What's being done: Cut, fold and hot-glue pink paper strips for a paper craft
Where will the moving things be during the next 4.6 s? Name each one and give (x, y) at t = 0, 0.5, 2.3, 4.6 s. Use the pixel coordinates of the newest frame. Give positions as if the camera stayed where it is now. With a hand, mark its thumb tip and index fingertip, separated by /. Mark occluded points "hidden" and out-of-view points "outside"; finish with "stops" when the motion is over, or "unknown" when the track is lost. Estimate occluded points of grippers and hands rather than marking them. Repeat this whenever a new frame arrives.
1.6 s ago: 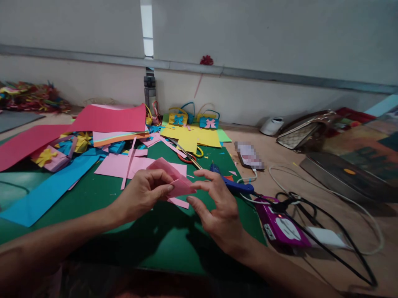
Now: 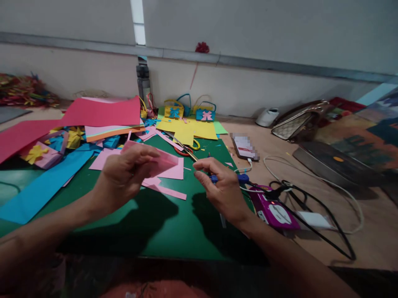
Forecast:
folded pink paper pouch: (154, 160) (138, 141) (152, 156) (152, 156)
pink paper strip: (168, 191) (163, 189) (168, 166) hidden
blue hot glue gun: (235, 177) (235, 177) (220, 183) (194, 193)
left hand: (158, 163)/(162, 155) (139, 143)/(134, 136) (172, 169)/(169, 174) unknown
right hand: (196, 170)/(192, 169) (180, 193)/(179, 196) (219, 194)/(216, 191) (200, 203)/(195, 196)

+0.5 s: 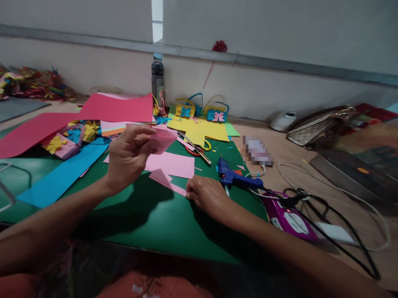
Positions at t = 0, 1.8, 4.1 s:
folded pink paper pouch: (155, 139) (166, 155) (166, 155)
pink paper strip: (175, 188) (182, 165) hidden
blue hot glue gun: (233, 175) (237, 187) (211, 196)
left hand: (159, 142)/(155, 135) (185, 169)/(181, 174) unknown
right hand: (191, 193)/(190, 197) (234, 198)/(229, 195) (213, 206)/(207, 198)

